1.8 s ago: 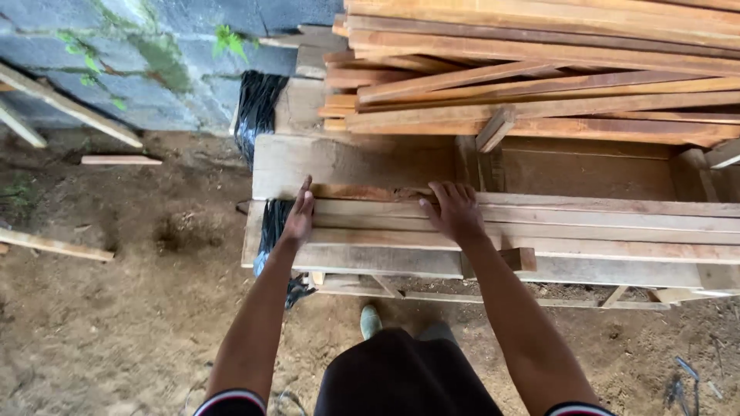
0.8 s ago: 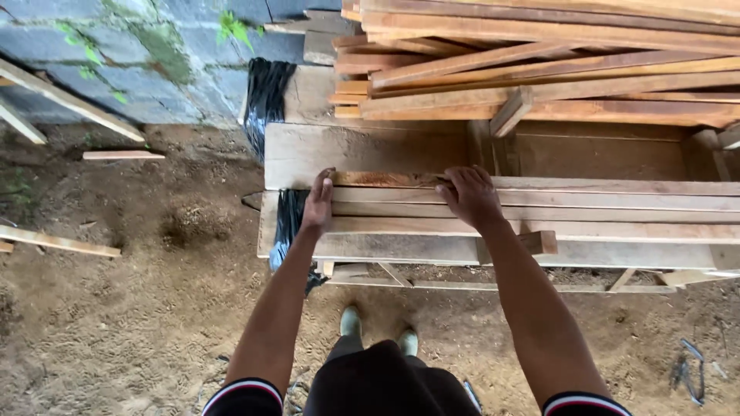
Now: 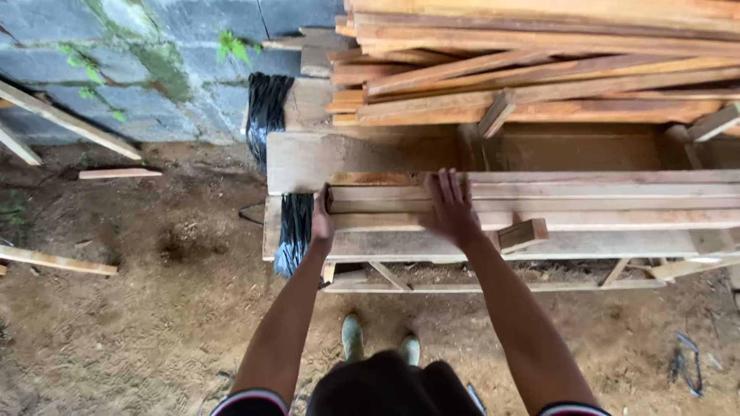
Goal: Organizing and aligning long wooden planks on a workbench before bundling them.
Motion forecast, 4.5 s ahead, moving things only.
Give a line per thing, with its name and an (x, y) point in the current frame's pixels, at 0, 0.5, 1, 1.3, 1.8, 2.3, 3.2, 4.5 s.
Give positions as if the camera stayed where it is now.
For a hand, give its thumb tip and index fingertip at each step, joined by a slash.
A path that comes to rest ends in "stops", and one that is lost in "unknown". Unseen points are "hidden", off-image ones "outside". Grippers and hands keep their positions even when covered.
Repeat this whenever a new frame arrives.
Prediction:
black plastic tying strip: hidden hidden hidden hidden (291, 218) (300, 198) (470, 211) (578, 170)
bunch of long pale wooden planks: (534, 201) (531, 199) (631, 197) stops
left hand: (317, 192)/(325, 181) (330, 186)/(331, 179) (312, 202)/(310, 209) (305, 227)/(285, 222) (302, 217)/(294, 224) (303, 186)/(308, 199) (498, 214)/(496, 218) (578, 168)/(572, 171)
right hand: (422, 218)/(430, 177) (414, 229)/(425, 174) (389, 232)/(405, 174) (388, 232)/(405, 175) (389, 232)/(406, 175) (390, 234)/(403, 180) (514, 244)/(507, 221) (598, 180)/(589, 165)

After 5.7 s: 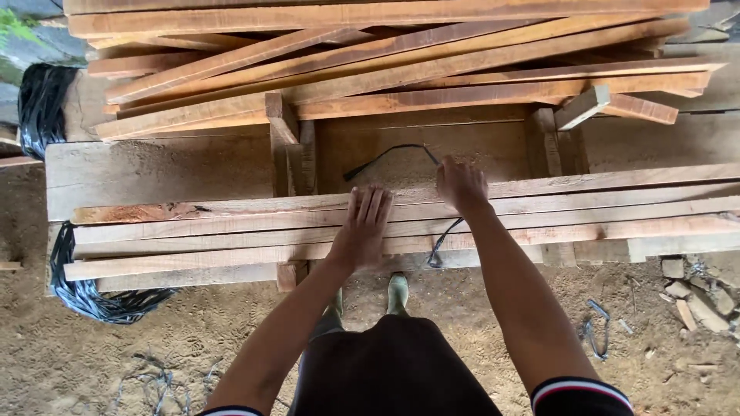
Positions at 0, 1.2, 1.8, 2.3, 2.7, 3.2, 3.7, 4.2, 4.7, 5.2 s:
black plastic tying strip: (437, 164) (369, 170) (368, 174) (370, 169) (380, 170) (408, 203) (372, 221) (361, 212) (346, 215) (346, 170)
left hand: (393, 258)/(390, 196) (387, 252)/(389, 195) (379, 267)/(376, 260) (383, 255)/(380, 251) (378, 267)/(380, 252) (369, 262)/(379, 257) (364, 264)/(366, 260) (351, 267)/(358, 250) (319, 253)/(322, 243) (331, 253)/(331, 248)
right hand: (441, 168)/(444, 170) (383, 177)/(377, 178) (380, 180)/(381, 185) (381, 179)/(386, 181) (377, 176)/(378, 177) (370, 173)/(368, 175) (364, 212)/(354, 219) (357, 215)/(348, 208) (354, 202)/(340, 189) (340, 169)/(339, 163)

